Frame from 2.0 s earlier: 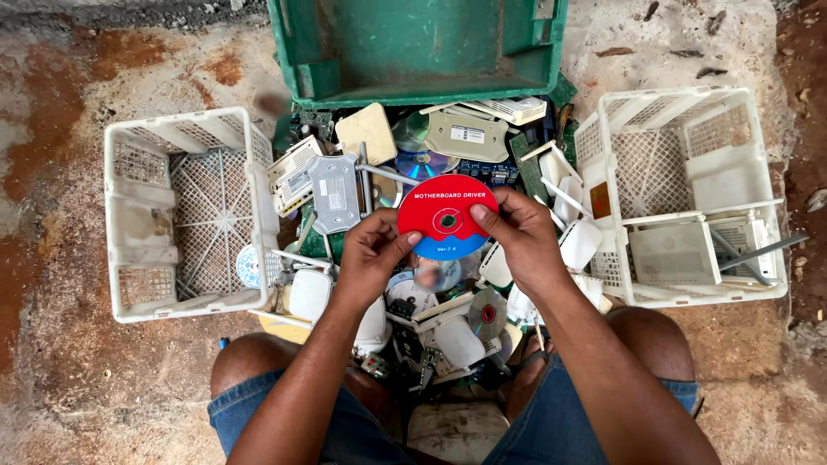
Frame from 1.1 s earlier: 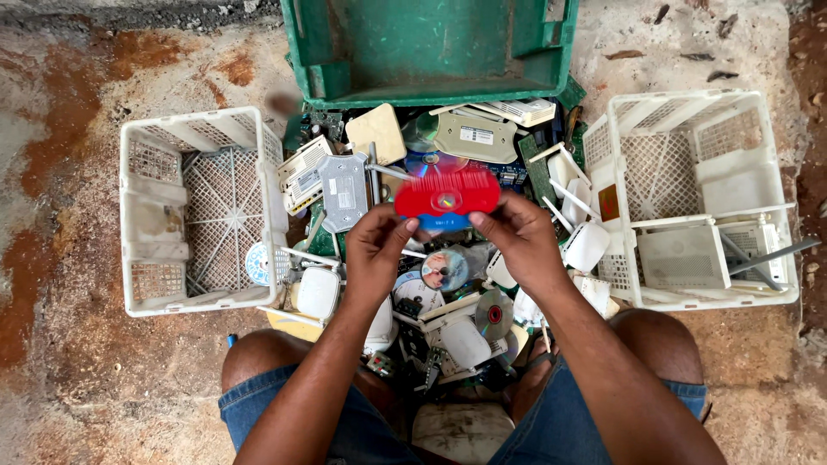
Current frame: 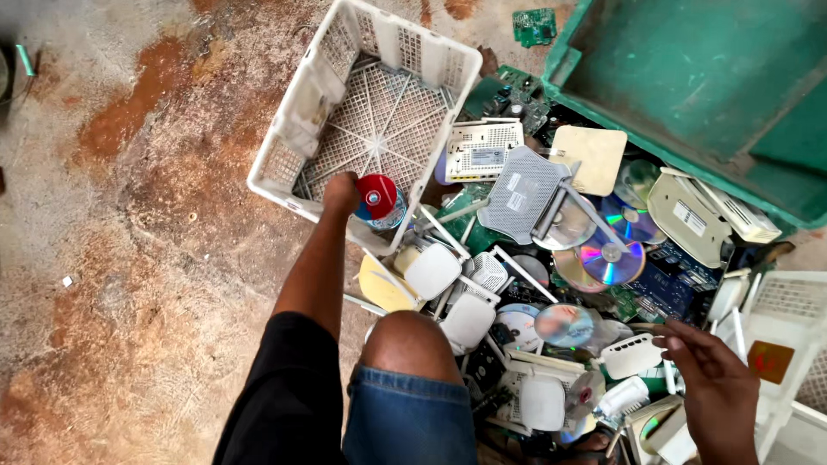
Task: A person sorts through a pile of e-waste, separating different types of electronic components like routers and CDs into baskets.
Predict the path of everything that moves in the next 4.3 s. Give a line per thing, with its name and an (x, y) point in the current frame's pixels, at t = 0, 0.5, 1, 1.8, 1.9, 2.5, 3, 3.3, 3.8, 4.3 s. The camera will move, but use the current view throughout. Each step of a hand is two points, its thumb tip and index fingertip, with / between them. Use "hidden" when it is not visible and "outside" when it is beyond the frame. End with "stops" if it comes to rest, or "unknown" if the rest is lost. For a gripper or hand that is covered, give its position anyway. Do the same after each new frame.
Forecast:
red and blue motherboard driver CD: (373, 198) (390, 209) stops
white Max-Pro DVD: (611, 254) (611, 254) (612, 265) (709, 304) (709, 301) (741, 302) (749, 304) (756, 299) (769, 315) (804, 303)
left hand: (351, 192)/(357, 187) (366, 191)/(359, 183) (341, 219)/(337, 220) (673, 300)/(689, 279) (671, 296)/(689, 275) (675, 312)/(706, 276) (677, 284)/(699, 263) (688, 287)/(712, 246) (689, 294)/(710, 284) (701, 297)/(709, 286)
right hand: (672, 341)/(671, 323) (610, 308)/(615, 290) (606, 296)/(607, 277) (747, 332)/(725, 315) (749, 329)/(729, 313) (746, 333)/(770, 315) (729, 338)/(753, 315) (719, 332)/(724, 309) (736, 327)/(741, 310) (754, 329)/(745, 325)

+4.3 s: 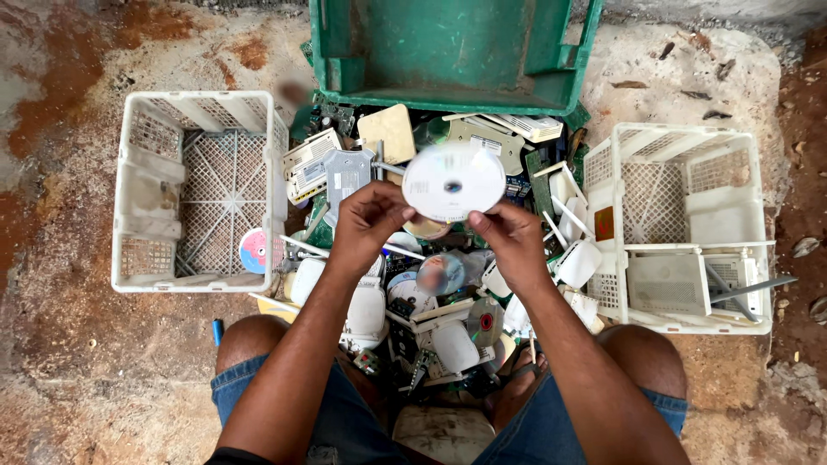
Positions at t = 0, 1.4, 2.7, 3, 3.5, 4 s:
white Max-Pro DVD: (452, 183) (260, 249) stops
gold DVD with green print and purple underside: hidden (416, 198) (481, 198) (471, 193) (463, 185) (463, 247)
left hand: (413, 210)/(412, 200) (239, 244)/(242, 240) (431, 225)/(437, 202) (430, 224)/(431, 200) (433, 219)/(426, 187) (427, 215)/(428, 224)
right hand: (471, 214)/(466, 215) (480, 234)/(478, 222) (520, 222)/(517, 209) (512, 215)/(510, 203) (489, 219)/(493, 206) (493, 222)/(495, 219)

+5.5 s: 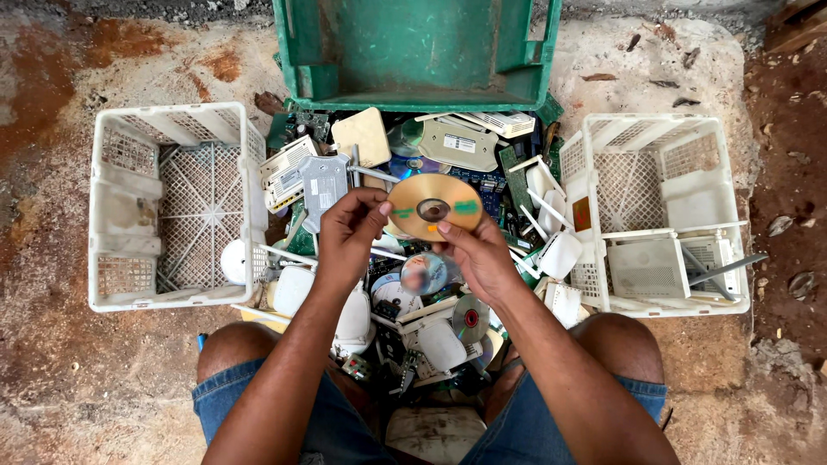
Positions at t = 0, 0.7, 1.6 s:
gold DVD with green print and purple underside: (434, 208) (434, 230) (220, 258)
left hand: (385, 205)/(388, 201) (389, 222)/(395, 221) (187, 258)/(199, 248)
right hand: (437, 226)/(441, 206) (436, 231)/(455, 232) (439, 253)/(436, 242)

